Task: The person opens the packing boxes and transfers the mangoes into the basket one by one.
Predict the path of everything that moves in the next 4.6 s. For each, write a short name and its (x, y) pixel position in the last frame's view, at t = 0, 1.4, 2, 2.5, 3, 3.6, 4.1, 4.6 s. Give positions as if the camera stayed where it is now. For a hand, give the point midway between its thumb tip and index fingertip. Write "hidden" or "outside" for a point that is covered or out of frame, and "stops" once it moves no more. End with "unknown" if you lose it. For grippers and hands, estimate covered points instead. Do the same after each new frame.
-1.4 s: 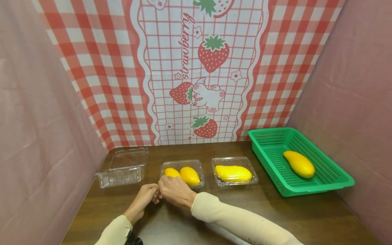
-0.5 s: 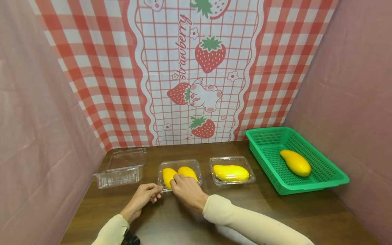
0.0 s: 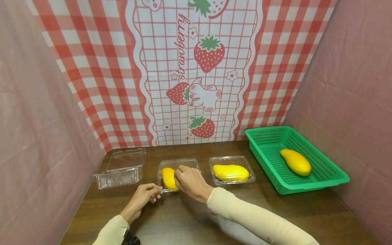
right hand: (181, 177) (196, 153) (199, 146) (199, 144) (200, 147) (199, 153) (200, 155) (200, 159)

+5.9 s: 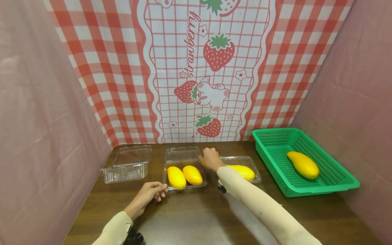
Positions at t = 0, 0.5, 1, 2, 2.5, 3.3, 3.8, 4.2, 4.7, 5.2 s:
small orange-yellow mango: (192, 175) (192, 175) (191, 175) (190, 173) (191, 168) (191, 166) (194, 163) (197, 161) (202, 157) (209, 153)
right hand: (205, 158) (197, 166) (197, 179) (195, 178) (200, 173) (199, 168) (201, 165) (204, 163) (209, 159) (215, 155)

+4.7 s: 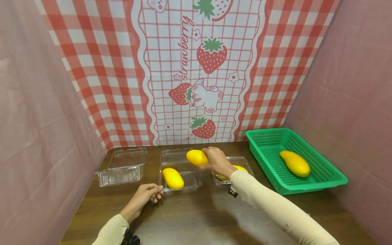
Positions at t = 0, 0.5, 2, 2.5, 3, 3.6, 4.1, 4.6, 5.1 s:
small orange-yellow mango: (197, 158) (204, 153) (229, 146) (239, 145) (248, 145) (259, 144) (267, 144) (276, 147) (280, 152)
right hand: (204, 160) (210, 156) (235, 148) (244, 147) (253, 147) (263, 148) (271, 148) (279, 151) (286, 157)

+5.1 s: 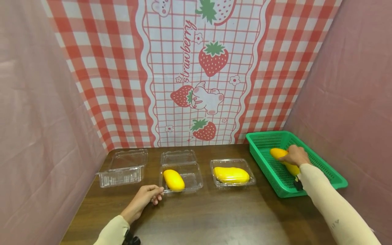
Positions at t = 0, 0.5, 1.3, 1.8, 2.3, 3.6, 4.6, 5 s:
small orange-yellow mango: (280, 154) (280, 160) (281, 165) (281, 168) stops

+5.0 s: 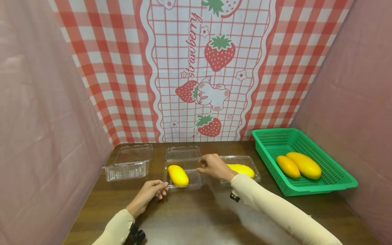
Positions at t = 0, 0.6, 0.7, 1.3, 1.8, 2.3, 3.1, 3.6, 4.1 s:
small bright yellow mango: (178, 176) (178, 176) (178, 176) (178, 176) (178, 175) (178, 174) (182, 173) (186, 171) (189, 169)
right hand: (201, 166) (193, 174) (191, 174) (185, 181) (183, 181) (183, 179) (188, 176) (192, 174) (195, 172)

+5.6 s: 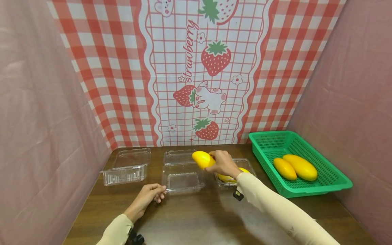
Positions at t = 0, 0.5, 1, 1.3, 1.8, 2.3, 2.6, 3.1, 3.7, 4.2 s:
small bright yellow mango: (204, 161) (210, 157) (217, 153) (222, 150) (231, 147) (242, 144) (247, 143) (254, 140) (263, 137) (270, 138)
right hand: (209, 163) (215, 160) (222, 157) (227, 155) (235, 150) (246, 146) (250, 145) (258, 143) (268, 140) (274, 141)

